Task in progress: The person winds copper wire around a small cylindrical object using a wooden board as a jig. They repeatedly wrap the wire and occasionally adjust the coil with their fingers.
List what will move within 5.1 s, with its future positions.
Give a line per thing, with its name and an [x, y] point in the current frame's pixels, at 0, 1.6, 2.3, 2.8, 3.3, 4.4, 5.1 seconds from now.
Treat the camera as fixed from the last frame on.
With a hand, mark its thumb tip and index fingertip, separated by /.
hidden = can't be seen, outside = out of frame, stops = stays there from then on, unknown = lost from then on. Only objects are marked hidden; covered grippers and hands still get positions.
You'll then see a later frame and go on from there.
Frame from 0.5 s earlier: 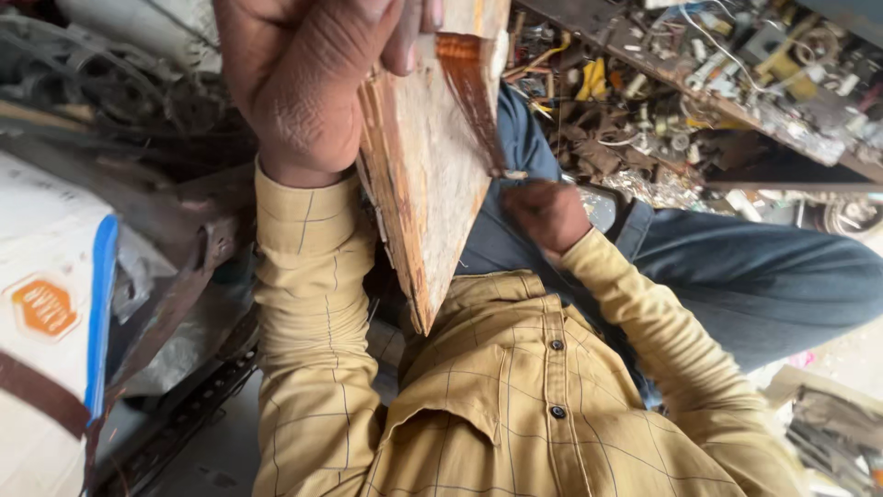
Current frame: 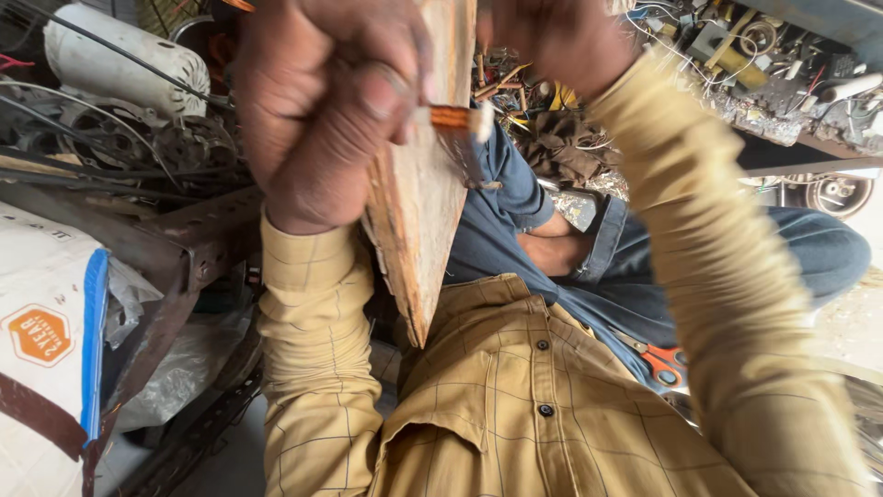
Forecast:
wooden board jig with pegs: [421, 186] [405, 183] [419, 212] [411, 200] [395, 204] [406, 207] [385, 186]
copper wire coil: [462, 141] [448, 132] [459, 127] [473, 120] [471, 131] [493, 133] [431, 129]
left hand: [375, 88]/[391, 88] [332, 65]/[366, 78] [419, 100]/[438, 111] [367, 71]/[396, 87] [349, 90]/[379, 95] [441, 101]/[461, 109] [299, 52]/[322, 83]
right hand: [498, 59]/[496, 65] [489, 127]/[495, 130] unknown

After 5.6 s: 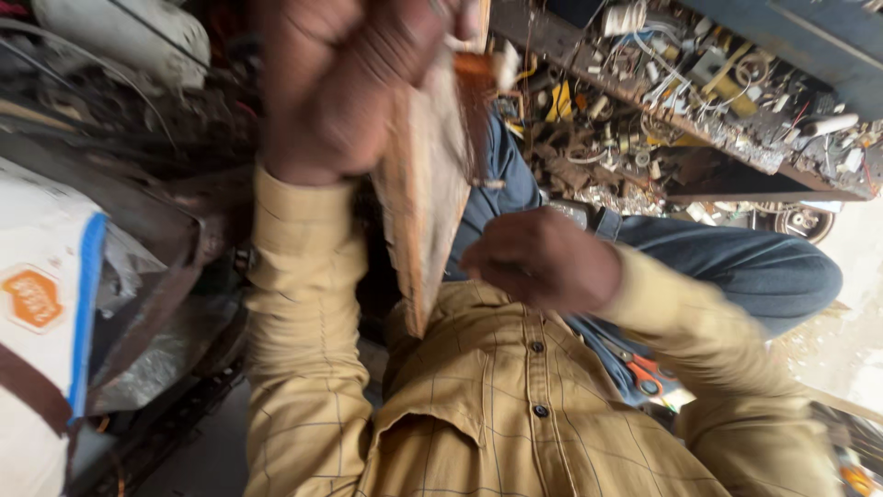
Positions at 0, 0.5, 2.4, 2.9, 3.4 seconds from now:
copper wire coil: [476, 108] [471, 109] [313, 161] [444, 150] [376, 143]
left hand: [409, 17]/[427, 54] outside/[421, 16] unknown
right hand: [484, 272]/[473, 268] [492, 149]/[492, 146] [441, 196]/[441, 190] [401, 86]/[390, 79] [421, 237]/[416, 228]

